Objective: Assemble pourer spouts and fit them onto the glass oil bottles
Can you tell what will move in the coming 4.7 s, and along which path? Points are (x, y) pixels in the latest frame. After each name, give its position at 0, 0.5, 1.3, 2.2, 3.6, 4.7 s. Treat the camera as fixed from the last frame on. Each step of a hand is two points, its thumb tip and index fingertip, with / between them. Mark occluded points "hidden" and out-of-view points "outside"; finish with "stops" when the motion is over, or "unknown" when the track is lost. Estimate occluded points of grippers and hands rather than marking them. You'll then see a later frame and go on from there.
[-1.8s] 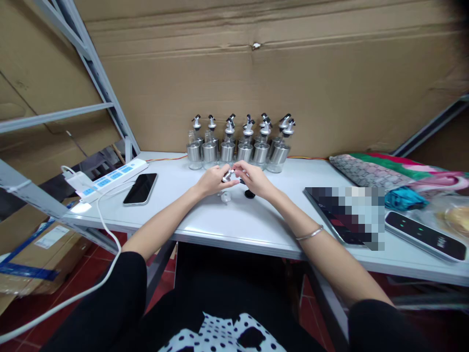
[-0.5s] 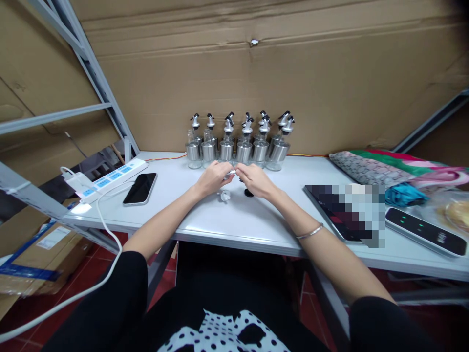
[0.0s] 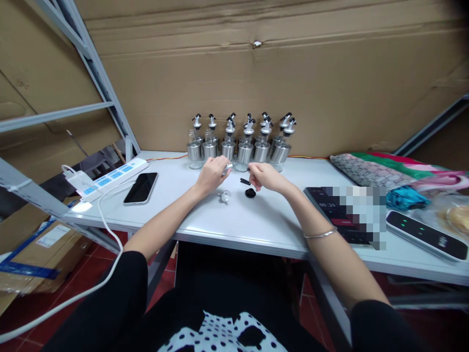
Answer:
silver pourer spout body: (228, 168) (227, 171) (218, 163) (232, 180) (225, 174) (228, 174)
round black cap: (251, 193) (246, 189) (227, 179) hidden hidden hidden
left hand: (230, 169)/(229, 167) (232, 178)/(229, 174) (229, 169)/(223, 167) (240, 182)/(234, 180) (233, 178)/(229, 172) (240, 183)/(232, 172)
right hand: (247, 168)/(252, 179) (246, 173)/(248, 181) (233, 170)/(234, 172) (232, 181)/(237, 184) (254, 204)/(253, 198) (245, 183)/(254, 188)

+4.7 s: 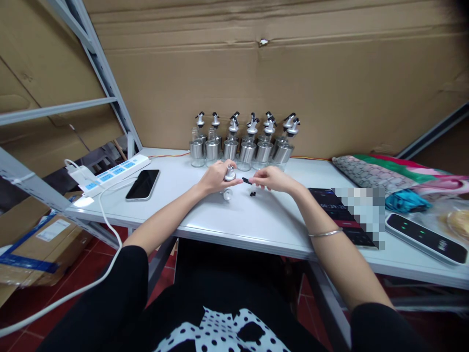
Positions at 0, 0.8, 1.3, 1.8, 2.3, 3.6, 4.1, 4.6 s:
silver pourer spout body: (230, 173) (237, 173) (233, 169) (236, 172) (238, 173) (233, 167) (227, 168) (227, 163)
left hand: (242, 182)/(234, 171) (244, 179)/(245, 165) (244, 176)/(233, 169) (246, 183)/(236, 174) (246, 173)/(234, 182) (240, 174)/(242, 161) (234, 177)/(237, 167) (238, 174)/(235, 158)
right hand: (247, 182)/(256, 187) (244, 162)/(247, 170) (236, 159)/(244, 174) (243, 158)/(249, 177) (248, 157)/(255, 178) (237, 168)/(242, 166) (233, 174)/(237, 174) (235, 170)/(238, 166)

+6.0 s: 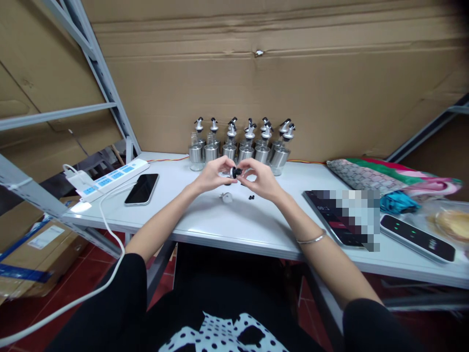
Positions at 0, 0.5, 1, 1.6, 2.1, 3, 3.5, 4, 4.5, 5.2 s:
silver pourer spout body: (229, 172) (231, 174) (228, 177) (225, 175) (225, 169) (227, 184) (219, 185) (221, 183) (217, 181) (222, 181)
round black cap: (228, 181) (228, 181) (228, 181) (228, 181) (228, 181) (228, 181) (228, 181) (228, 185) (228, 192) (225, 197)
black ribbed spout stopper: (237, 172) (238, 175) (236, 177) (232, 174) (234, 169) (243, 166) (242, 170) (233, 196) (232, 198) (230, 206)
clear plastic spout insert: (226, 198) (226, 198) (226, 198) (226, 198) (226, 198) (226, 198) (219, 189) hidden hidden hidden
left hand: (238, 183)/(233, 169) (238, 181)/(238, 171) (236, 186)/(233, 174) (234, 178)/(227, 175) (236, 180)/(230, 166) (233, 190)/(236, 182) (223, 194)/(224, 191) (229, 192)/(231, 185) (225, 190)/(224, 185) (229, 184)/(229, 171)
right hand: (237, 177)/(238, 171) (236, 175)/(244, 172) (236, 180)/(238, 183) (233, 175)/(234, 183) (239, 171)/(239, 164) (244, 170)/(243, 165) (245, 174)/(240, 169) (235, 200)/(231, 196) (232, 201)/(228, 198) (243, 185)/(236, 186)

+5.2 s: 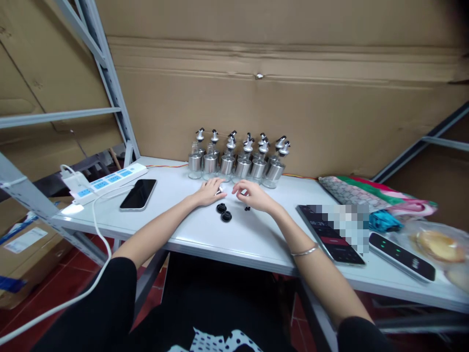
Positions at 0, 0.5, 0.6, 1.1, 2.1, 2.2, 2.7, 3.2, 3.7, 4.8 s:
steel-sleeved glass oil bottle: (227, 165) (227, 165) (226, 165) (230, 163) (238, 192) (239, 193) (241, 194) (231, 160) (228, 168) (229, 164)
silver pourer spout with black stopper: (231, 143) (231, 143) (230, 144) (237, 137) (251, 160) (252, 160) (256, 159) (297, 155) (286, 153) (231, 174)
left hand: (226, 194)/(226, 181) (218, 179)/(212, 167) (215, 176)/(209, 165) (220, 178)/(214, 165) (246, 207)/(238, 176) (247, 207)/(238, 176) (246, 209)/(239, 178) (239, 169)/(224, 147) (230, 170)/(225, 156) (231, 184)/(233, 175)
right hand: (239, 196)/(232, 197) (232, 154)/(236, 144) (227, 150)/(235, 142) (236, 143)/(240, 132) (245, 161)/(240, 154) (245, 162)/(240, 155) (257, 160)/(246, 162) (301, 151)/(290, 155) (284, 150)/(279, 157) (231, 173)/(232, 180)

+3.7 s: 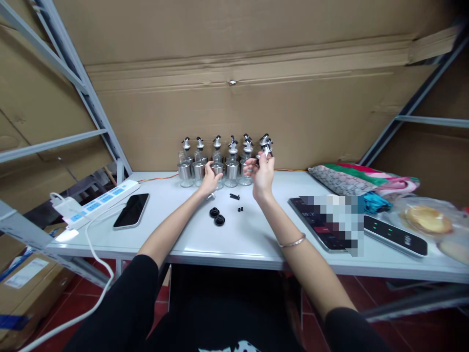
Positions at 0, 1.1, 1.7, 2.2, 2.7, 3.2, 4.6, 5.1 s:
silver pourer spout with black stopper: (265, 153) (218, 179) (217, 185) (219, 190) stops
black spout lever: hidden (222, 174) (220, 179) (232, 177) (237, 185) (239, 196) (237, 194) (235, 196)
left hand: (220, 175)/(214, 162) (220, 188)/(221, 180) (222, 190)/(215, 193) (223, 192)/(219, 195) (221, 188)/(214, 191) (220, 189)/(214, 191) stops
right hand: (262, 150)/(260, 156) (217, 178)/(220, 184) (215, 185)/(219, 178) (235, 166)/(229, 183) (241, 183)/(237, 184) (241, 183)/(239, 186) (239, 190)/(237, 190) (231, 188)/(232, 192)

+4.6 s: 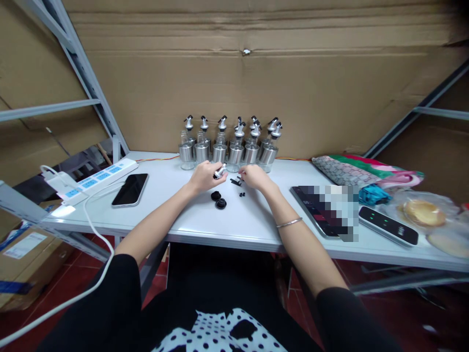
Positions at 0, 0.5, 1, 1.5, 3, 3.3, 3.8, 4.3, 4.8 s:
right hand: (241, 174)/(239, 175) (234, 172)/(234, 176) (234, 177)/(236, 184) (232, 173)/(235, 180) (227, 168)/(236, 173) (228, 168)/(239, 174) (225, 175)/(233, 182) (234, 177)/(234, 175) (230, 184)/(236, 179)

